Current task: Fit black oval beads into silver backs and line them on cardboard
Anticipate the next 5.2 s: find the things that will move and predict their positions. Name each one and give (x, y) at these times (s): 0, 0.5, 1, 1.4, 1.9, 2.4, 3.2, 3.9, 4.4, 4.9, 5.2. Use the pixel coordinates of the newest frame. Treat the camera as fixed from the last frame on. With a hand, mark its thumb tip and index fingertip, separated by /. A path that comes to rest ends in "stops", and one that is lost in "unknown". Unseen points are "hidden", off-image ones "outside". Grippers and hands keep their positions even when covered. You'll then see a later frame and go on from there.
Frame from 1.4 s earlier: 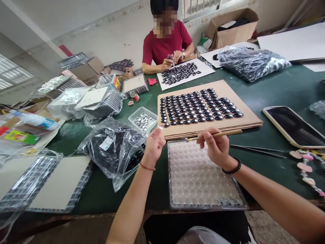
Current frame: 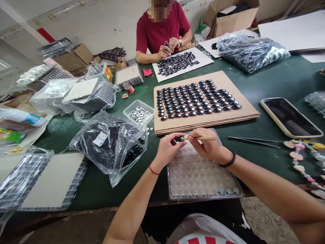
wooden picker stick: (202, 138) (199, 138) (190, 122) (186, 128) (188, 125) (186, 126) (187, 125) (185, 128) (184, 129) (183, 131) (181, 133)
black oval bead: (179, 140) (178, 139) (178, 138) (179, 138) (180, 135) (180, 133) (180, 133) (180, 133) (180, 136) stops
left hand: (186, 142)/(185, 136) (185, 140)/(185, 136) (185, 140)/(185, 135) (187, 141)/(186, 134) (184, 139)/(180, 138) (182, 137)/(179, 138) (180, 136)/(177, 136) (176, 133)/(174, 134) (180, 136)/(178, 138) stops
right hand: (189, 140)/(190, 143) (187, 140)/(188, 143) (185, 128)/(188, 133) (183, 138)/(185, 141) (186, 132)/(187, 135) (185, 133)/(186, 135) (185, 132)/(185, 134) (184, 134)/(188, 140) (183, 136)/(187, 141) stops

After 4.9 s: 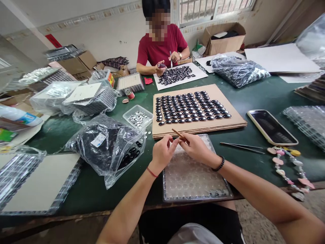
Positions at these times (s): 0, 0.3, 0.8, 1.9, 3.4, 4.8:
wooden picker stick: (179, 136) (178, 137) (181, 132) (216, 86) (221, 175) (199, 144)
black oval bead: (177, 139) (175, 140) (177, 138) (213, 94) hidden hidden
small silver back: hidden hidden hidden hidden (210, 186) (183, 145)
left hand: (177, 140)/(173, 144) (174, 139)/(174, 142) (173, 140)/(173, 141) (170, 140)/(169, 133) (176, 138)/(174, 138) (178, 141)/(178, 146)
right hand: (180, 141)/(182, 145) (179, 142)/(182, 146) (179, 139)/(181, 144) (215, 95)/(213, 94) (208, 180)/(212, 183) (189, 145)/(188, 147)

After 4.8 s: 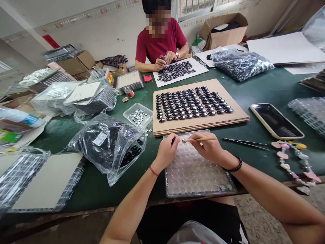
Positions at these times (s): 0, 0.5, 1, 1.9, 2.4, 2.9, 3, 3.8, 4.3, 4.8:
wooden picker stick: (201, 140) (210, 131) (209, 134) (208, 134) (208, 139) (205, 142) (204, 143) (203, 146) (199, 131) (196, 131)
black oval bead: (173, 140) (176, 143) (174, 143) (163, 139) (178, 142) (181, 143) (181, 143) (180, 143) (180, 145) (183, 144)
left hand: (179, 137)/(179, 142) (183, 140)/(186, 137) (180, 139)/(184, 138) (165, 129)/(166, 132) (186, 143)/(186, 143) (188, 146)/(187, 140) (188, 147)/(187, 140) (188, 146)/(187, 141) (188, 147)/(188, 142) (182, 140)/(188, 140)
right hand: (189, 141)/(189, 143) (197, 133)/(194, 138) (199, 132)/(195, 136) (197, 134)/(194, 138) (196, 139)/(192, 143) (192, 143)/(190, 146) (192, 143)/(190, 146) (189, 145)/(189, 149) (192, 130)/(190, 139) (190, 134)/(192, 142)

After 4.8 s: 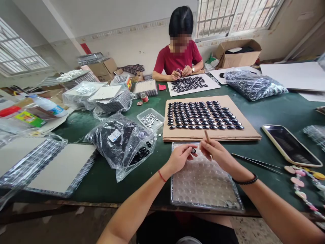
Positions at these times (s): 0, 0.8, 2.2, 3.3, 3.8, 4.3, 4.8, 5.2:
wooden picker stick: (208, 141) (213, 144) (213, 153) (212, 153) (213, 156) (211, 157) (209, 155) (208, 156)
black oval bead: (193, 151) (198, 145) (197, 152) stops
left hand: (193, 148)/(198, 148) (160, 136)/(163, 130) (159, 202)/(161, 201) (141, 166)/(143, 176) (142, 170)/(142, 180) (141, 121)/(141, 126) (143, 107)/(145, 106) (161, 130)/(163, 124)
right hand: (202, 142)/(202, 151) (200, 146)/(198, 144) (200, 156)/(197, 152) (199, 154)/(197, 152) (200, 156)/(197, 153) (198, 157)/(195, 154) stops

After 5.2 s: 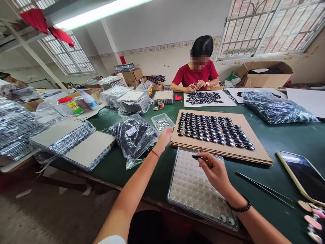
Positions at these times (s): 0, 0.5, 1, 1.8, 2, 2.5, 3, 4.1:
left hand: (170, 133)/(173, 128) (168, 142)/(165, 135) (168, 142)/(172, 142) (166, 141)/(172, 139) (166, 133)/(172, 132) (164, 133)/(168, 130) (162, 133)/(168, 131) (165, 132)/(170, 129)

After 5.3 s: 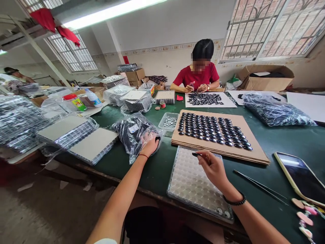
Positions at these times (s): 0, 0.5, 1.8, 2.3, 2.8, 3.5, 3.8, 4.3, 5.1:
handful of black oval beads: hidden (154, 142) (156, 147) (160, 152) (166, 160) hidden hidden hidden (165, 158)
left hand: (158, 140)/(157, 136) (157, 148)/(157, 147) (160, 149)/(159, 148) (164, 152)/(163, 151) (171, 158)/(170, 158) (172, 160)/(171, 159) (171, 160)/(171, 159) (170, 157)/(170, 157) (159, 150)/(157, 150)

